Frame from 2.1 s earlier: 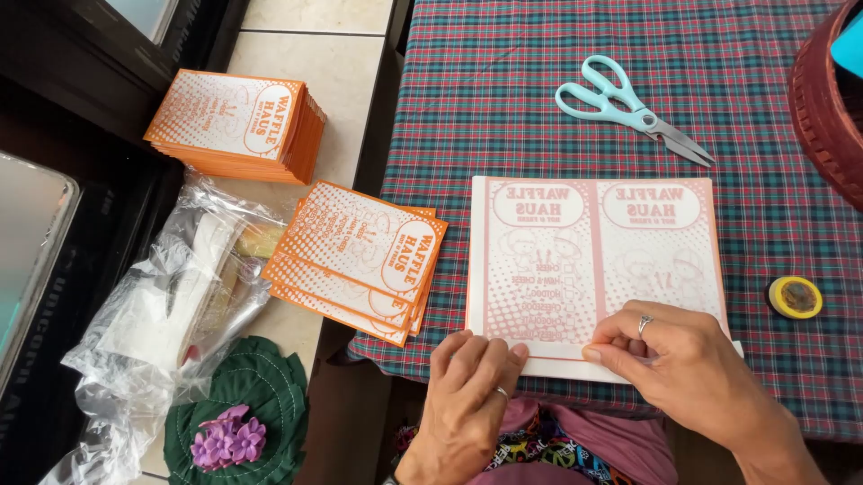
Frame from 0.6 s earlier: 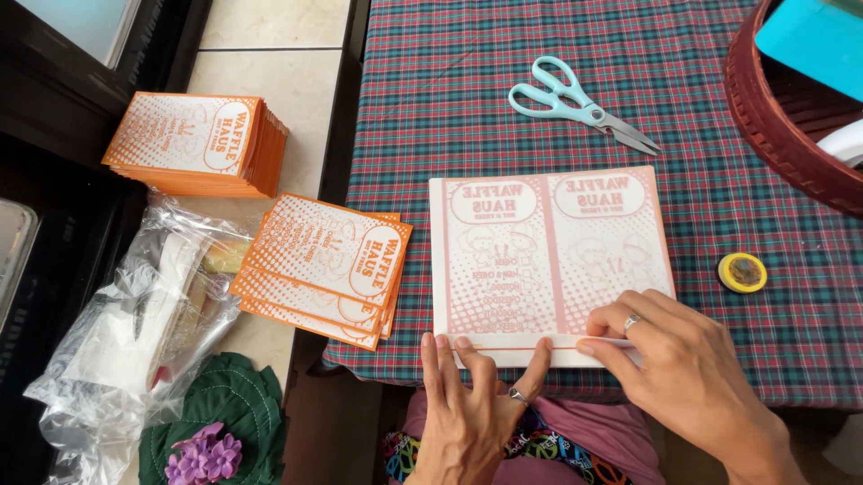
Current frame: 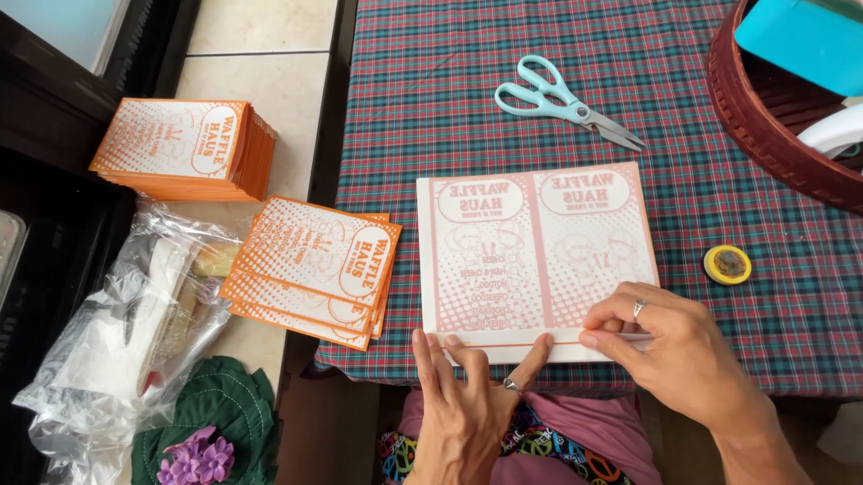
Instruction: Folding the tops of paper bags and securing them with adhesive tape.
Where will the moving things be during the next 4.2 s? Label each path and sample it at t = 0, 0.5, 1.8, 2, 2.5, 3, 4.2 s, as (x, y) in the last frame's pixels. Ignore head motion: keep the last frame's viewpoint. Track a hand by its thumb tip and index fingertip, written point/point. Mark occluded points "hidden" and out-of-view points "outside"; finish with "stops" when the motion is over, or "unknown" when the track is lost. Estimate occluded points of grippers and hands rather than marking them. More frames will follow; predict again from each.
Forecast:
small yellow tape roll: (727, 264) (727, 264) (736, 265) (600, 348) (627, 342) (628, 343) (591, 353)
left hand: (490, 375)/(554, 338) (488, 372)/(552, 338) (485, 377)/(544, 338) (495, 381)/(540, 336) (485, 378)/(537, 332) (488, 380)/(538, 339) (480, 383)/(510, 342)
right hand: (583, 338)/(592, 333) (606, 340)/(617, 338) (715, 270)/(740, 263) (591, 377)/(596, 351) (615, 362)/(617, 339) (617, 360)/(620, 334) (585, 379)/(588, 333)

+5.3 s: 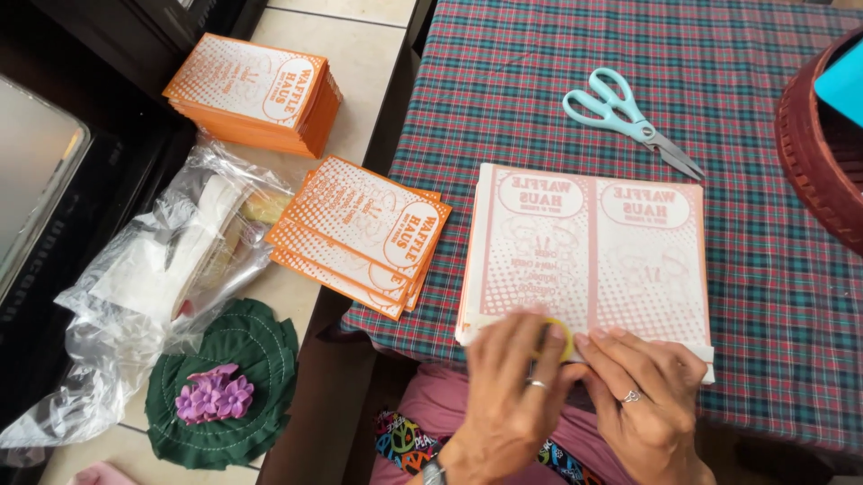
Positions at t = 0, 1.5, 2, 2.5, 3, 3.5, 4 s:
orange and white printed paper bag sheet: (591, 260) (587, 255) (593, 257) (596, 257) (600, 274) (582, 251) (581, 238)
small yellow tape roll: (554, 341) (437, 280) stops
left hand: (584, 368)/(559, 335) (445, 291)/(447, 277) (476, 329)/(481, 317) (476, 312)/(465, 330) (521, 363)/(529, 346) (552, 340)/(555, 327) (584, 342)/(578, 360)
right hand: (587, 360)/(580, 339) (572, 355)/(577, 339) (572, 357)/(576, 335) (566, 365)/(585, 330) (579, 347)/(566, 343) (650, 322)/(645, 308) (659, 354)/(658, 341)

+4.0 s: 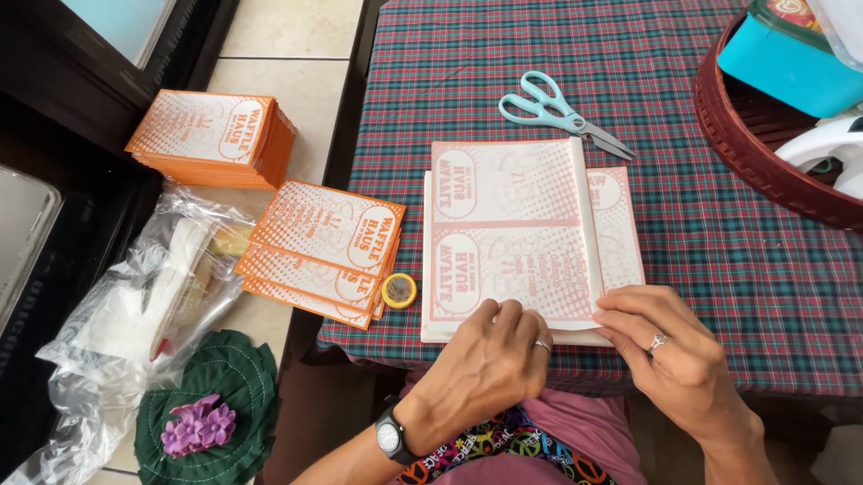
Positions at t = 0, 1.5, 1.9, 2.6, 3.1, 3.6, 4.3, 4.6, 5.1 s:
left hand: (526, 327)/(526, 345) (569, 310)/(552, 311) (568, 310)/(550, 312) (569, 310)/(560, 294) (530, 320)/(516, 301) (465, 312)/(444, 318) (461, 308)/(442, 322) (454, 311)/(438, 317) (453, 309)/(440, 319)
right hand: (597, 328)/(593, 316) (607, 317)/(611, 314) (605, 317)/(610, 315) (633, 344)/(607, 335) (582, 361)/(578, 327) (555, 357)/(557, 322) (558, 348)/(557, 323) (557, 348)/(558, 324) (566, 340)/(558, 323)

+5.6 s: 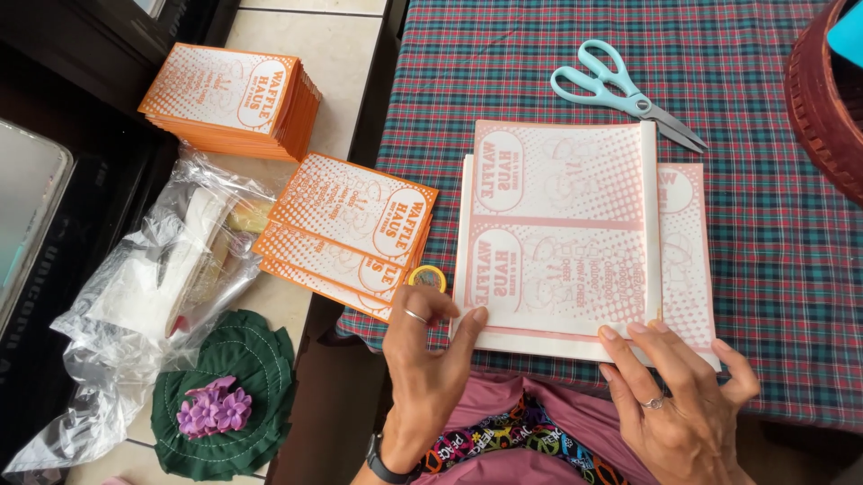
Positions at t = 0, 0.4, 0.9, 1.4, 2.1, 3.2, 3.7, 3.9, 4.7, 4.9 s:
small yellow tape roll: (427, 282) (427, 282) (427, 282) (426, 289) (532, 320) (571, 335) (539, 326) (544, 327) (604, 349) (648, 353)
left hand: (476, 309)/(451, 322) (490, 349)/(504, 317) (497, 323)/(481, 316) (446, 291)/(436, 262) (578, 344)/(563, 313) (600, 362)/(602, 339) (564, 350)/(572, 328) (542, 349)/(563, 322) (577, 376)/(565, 336) (579, 374)/(561, 340)
right hand: (607, 357)/(607, 334) (627, 356)/(588, 337) (607, 350)/(590, 335) (607, 353)/(591, 338) (613, 354)/(593, 332) (670, 366)/(637, 347) (674, 365)/(639, 347) (681, 369)/(638, 351) (572, 367)/(601, 348) (629, 359)/(641, 354)

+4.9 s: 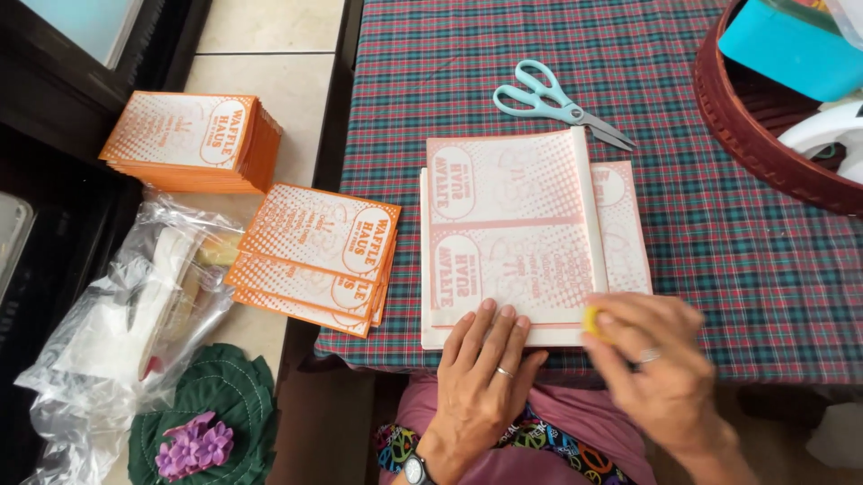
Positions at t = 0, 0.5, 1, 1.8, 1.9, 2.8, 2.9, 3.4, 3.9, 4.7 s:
orange and white printed paper bag sheet: (515, 226) (514, 226) (511, 248) (472, 336) (471, 338) (515, 403) (514, 401) (520, 394) (514, 409) (515, 412)
small yellow tape roll: (599, 321) (613, 319) (646, 300) (607, 216) stops
left hand: (546, 353)/(526, 322) (547, 350)/(527, 322) (593, 351)/(589, 350) (575, 430)/(567, 439) (575, 428)/(566, 439) (546, 369)/(539, 337) (544, 367)/(539, 346) (522, 356)/(512, 358) stops
right hand: (587, 331)/(595, 323) (597, 334)/(608, 326) (618, 311)/(638, 298) (605, 257)/(625, 206) (623, 296)/(626, 280) (580, 398)/(565, 369) (577, 400)/(564, 371) (591, 417)/(577, 405) (593, 423)/(589, 414) (581, 405)/(590, 371)

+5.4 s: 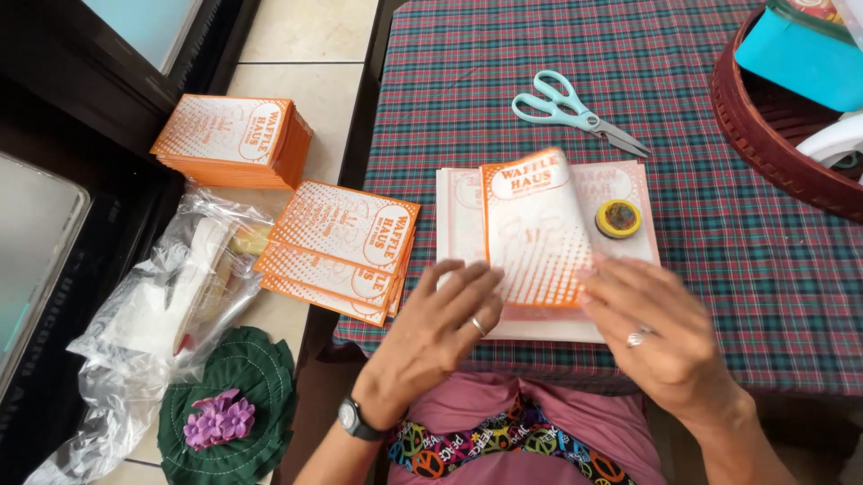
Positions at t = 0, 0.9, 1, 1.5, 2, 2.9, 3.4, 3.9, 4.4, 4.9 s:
small yellow tape roll: (618, 218) (618, 218) (618, 218) (614, 218) (560, 296) (637, 291) (590, 264) (588, 241) (572, 189) (646, 306)
left hand: (490, 311)/(498, 299) (501, 321)/(501, 314) (501, 318)/(499, 315) (505, 320)/(498, 318) (510, 298)/(510, 297) (503, 299)/(508, 296) (511, 320)/(531, 306) (518, 318)/(533, 304) stops
right hand: (582, 305)/(580, 300) (584, 310)/(568, 303) (584, 312)/(568, 306) (606, 251)/(609, 230) (543, 315)/(542, 288) (610, 309)/(623, 276) (566, 288)/(576, 257) (568, 267)/(575, 237) (548, 206)/(560, 195) (624, 316)/(635, 290)

